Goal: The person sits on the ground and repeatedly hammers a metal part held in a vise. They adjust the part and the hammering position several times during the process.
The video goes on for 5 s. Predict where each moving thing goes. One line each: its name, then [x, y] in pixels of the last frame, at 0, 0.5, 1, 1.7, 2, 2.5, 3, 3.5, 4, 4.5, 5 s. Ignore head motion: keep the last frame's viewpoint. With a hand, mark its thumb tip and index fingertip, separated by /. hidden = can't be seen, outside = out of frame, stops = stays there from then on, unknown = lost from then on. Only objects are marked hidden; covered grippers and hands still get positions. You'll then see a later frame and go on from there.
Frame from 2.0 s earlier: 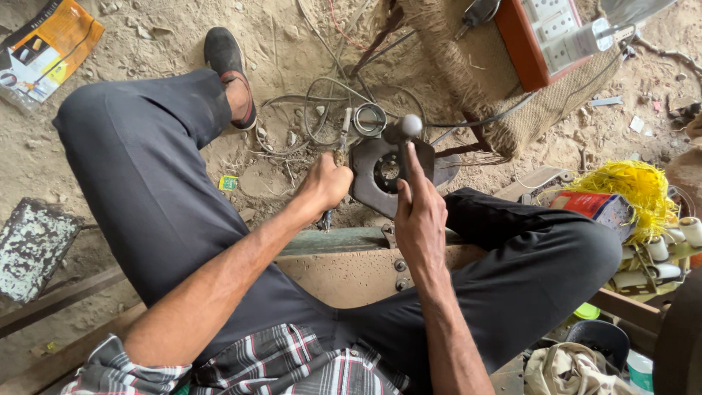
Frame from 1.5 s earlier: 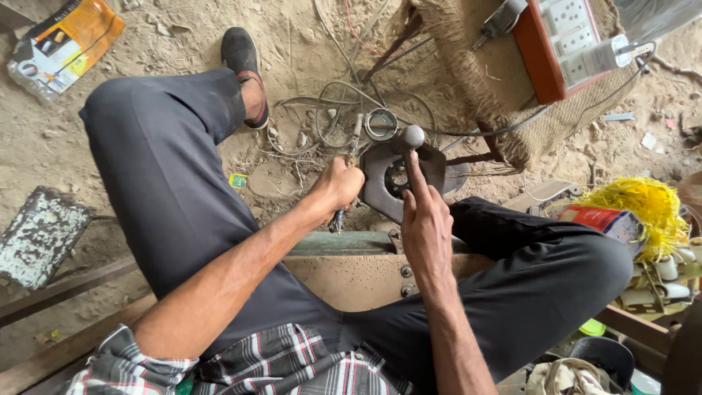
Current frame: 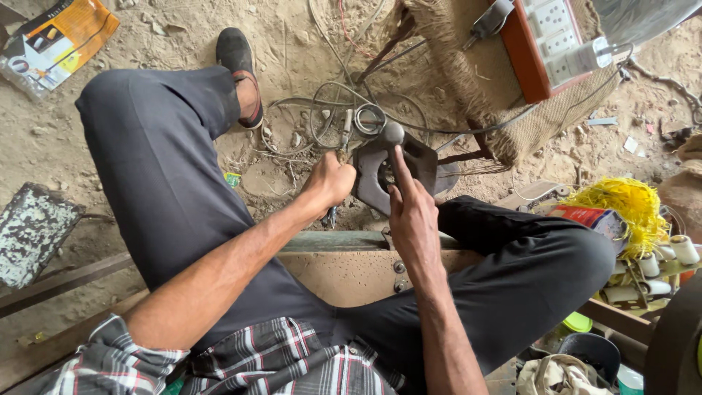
ball-peen hammer: [395, 151] [424, 160] [447, 161] [406, 158] [408, 156] [417, 155] [414, 157] [416, 154] [412, 155] stops
metal pliers: [342, 151] [349, 150] [348, 144] [351, 162] [352, 159] [352, 166] [339, 164] [338, 164] [345, 163] stops
metal ring clamp: [370, 118] [386, 119] [389, 127] [385, 150] [386, 147] [384, 155] [367, 158] [366, 157] [372, 156] stops
left hand: [345, 175]/[335, 169] [344, 176]/[346, 172] [341, 172]/[347, 147] [345, 188]/[335, 157] [344, 187]/[335, 157] [345, 186]/[335, 160] [334, 194]/[321, 163] [333, 192]/[321, 161] [337, 196]/[325, 162] stops
right hand: [394, 187]/[405, 144] [418, 189]/[432, 163] [438, 184]/[451, 165] [402, 191]/[417, 152] [399, 190]/[420, 148] [404, 185]/[424, 144] [410, 186]/[424, 147] [410, 188]/[426, 147] [410, 186]/[425, 147] [406, 187]/[421, 147] [405, 189]/[420, 149]

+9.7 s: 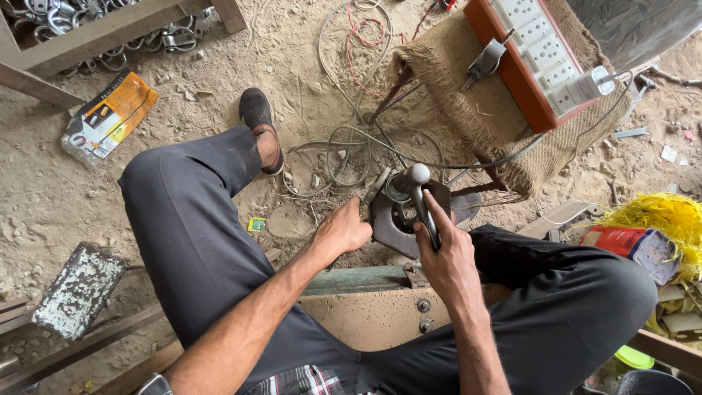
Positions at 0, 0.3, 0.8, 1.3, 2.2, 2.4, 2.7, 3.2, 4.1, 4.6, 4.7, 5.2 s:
ball-peen hammer: [418, 195] [418, 196] [418, 196] [416, 195] [422, 195] [421, 194] [420, 194] [418, 192] [413, 199] [421, 200] [428, 205] [419, 213]
metal pliers: [367, 199] [367, 198] [369, 197] [366, 197] [358, 198] [356, 197] [354, 195] [353, 195] [352, 195] [373, 197] [373, 198] [321, 218]
metal ring clamp: [397, 189] [397, 189] [398, 189] [396, 187] [390, 189] [386, 189] [384, 188] [383, 188] [381, 187] [402, 191] [404, 188] [336, 189]
left hand: [358, 235]/[348, 199] [357, 232]/[348, 197] [357, 231]/[348, 197] [357, 229]/[348, 196] [351, 225]/[341, 196] [349, 226]/[339, 195] [349, 226]/[337, 195] [346, 229]/[336, 196] [345, 225]/[335, 194] [364, 227]/[355, 199] [365, 224]/[360, 202] [333, 222]/[335, 228]
right hand: [417, 225]/[427, 191] [416, 225]/[426, 190] [416, 225]/[427, 190] [416, 226]/[426, 191] [418, 228]/[436, 187] [415, 229]/[434, 186] [412, 231]/[432, 187] [413, 230]/[428, 186] [415, 233]/[422, 191] [420, 237]/[430, 192] [423, 239]/[436, 197] [423, 254]/[430, 206]

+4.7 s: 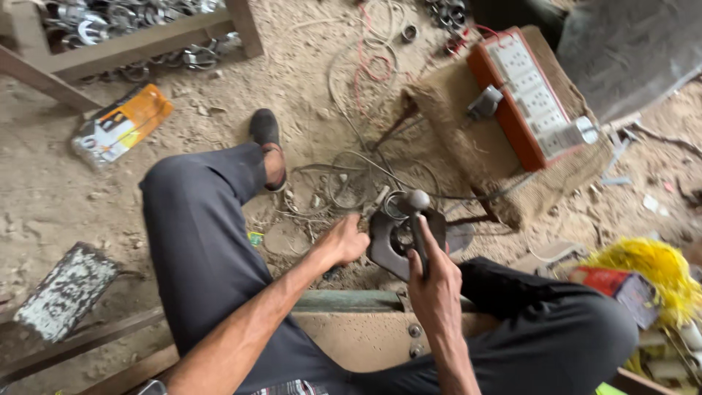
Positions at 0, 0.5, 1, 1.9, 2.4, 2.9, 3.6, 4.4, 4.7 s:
ball-peen hammer: [416, 219] [408, 227] [411, 239] [402, 237] [403, 237] [407, 235] [456, 224] [416, 224] [397, 224]
metal pliers: [366, 214] [316, 231] outside [394, 138] [402, 129] [386, 145] [342, 240] [327, 233] [334, 228]
metal ring clamp: [396, 205] [331, 204] [332, 145] [334, 15] [334, 15] [334, 15] hidden hidden hidden
metal ring clamp: [485, 102] [485, 102] [485, 102] [485, 102] [475, 107] [461, 98] [394, 214] [374, 212] [378, 211]
left hand: [358, 238]/[354, 217] [327, 235]/[328, 242] [313, 104]/[312, 101] [379, 171]/[376, 129] [384, 146]/[384, 132] [380, 159]/[375, 160] [331, 258]/[332, 235] [307, 246]/[321, 230] [311, 245]/[324, 225]
right hand: [410, 252]/[424, 212] [410, 267]/[418, 221] [409, 278]/[418, 231] [401, 280]/[412, 232] [403, 278]/[411, 232] [407, 275]/[417, 227] [446, 253]/[467, 222] [411, 248]/[424, 216] [399, 249]/[405, 216]

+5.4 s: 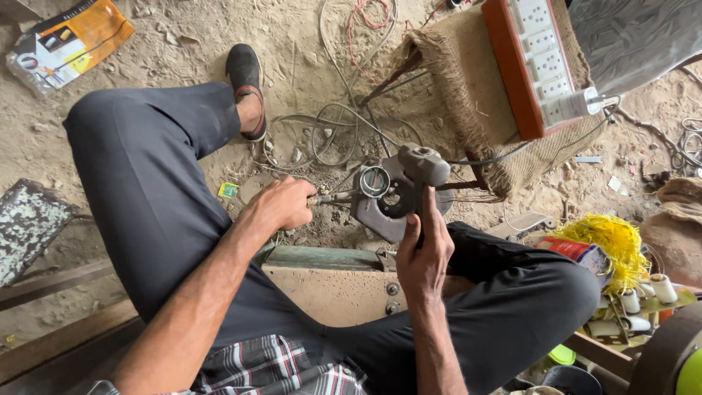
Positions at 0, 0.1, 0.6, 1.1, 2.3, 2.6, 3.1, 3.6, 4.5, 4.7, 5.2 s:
ball-peen hammer: [422, 188] [419, 186] [426, 185] [427, 183] [472, 187] [422, 196] [425, 202] [419, 195] [442, 213] [445, 205] [427, 199]
metal pliers: [321, 200] [324, 199] [324, 199] [323, 199] [327, 175] [332, 174] [330, 178] [324, 171] [338, 153] [357, 145] [365, 154]
metal ring clamp: [374, 181] [376, 181] [376, 181] [379, 184] [384, 176] [384, 176] [384, 182] [373, 163] [400, 180] [399, 178] [402, 187]
left hand: [292, 211]/[309, 198] [295, 213]/[311, 196] [297, 211]/[312, 198] [301, 209]/[315, 192] [304, 173]/[312, 166] [305, 169]/[315, 164] [305, 170]/[314, 167] [303, 177]/[311, 169] [319, 144]/[312, 145] [339, 134]/[328, 130] [345, 147]/[347, 125]
right hand: [413, 213]/[429, 183] [408, 213]/[424, 181] [415, 213]/[434, 184] [418, 210]/[439, 178] [462, 227]/[484, 184] [420, 235]/[435, 189] [428, 235]/[446, 195] [409, 230]/[423, 197] [437, 236]/[453, 208] [436, 237]/[455, 205] [418, 230]/[439, 195]

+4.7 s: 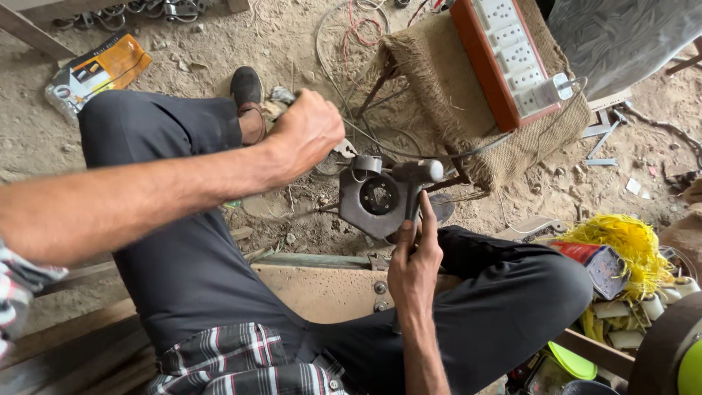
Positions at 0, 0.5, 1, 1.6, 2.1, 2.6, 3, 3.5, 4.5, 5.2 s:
ball-peen hammer: [415, 192] [394, 185] [396, 187] [392, 190] [394, 187] [392, 187] [416, 190] [414, 190] [395, 196] [392, 191]
metal pliers: [336, 143] [342, 150] [321, 173] [339, 206] [334, 196] [329, 185] [337, 160] [346, 175] [344, 178] [335, 168]
metal ring clamp: [367, 166] [369, 173] [360, 172] [360, 172] [360, 172] [360, 172] [361, 162] [361, 176] [359, 182] [354, 172]
left hand: [318, 133]/[308, 129] [323, 144]/[324, 124] [311, 208]/[318, 186] [342, 228]/[342, 216] [338, 219]/[341, 207] [331, 205]/[325, 186] [316, 186]/[316, 160] [312, 190]/[325, 170] [315, 180]/[320, 174] [304, 181]/[313, 170]
right hand: [407, 222]/[425, 192] [388, 216]/[404, 179] [391, 217]/[407, 180] [388, 220]/[402, 183] [389, 218]/[403, 182] [389, 217]/[403, 182] [404, 219]/[426, 188] [403, 217]/[425, 187] [392, 225]/[407, 196] [390, 221]/[401, 189]

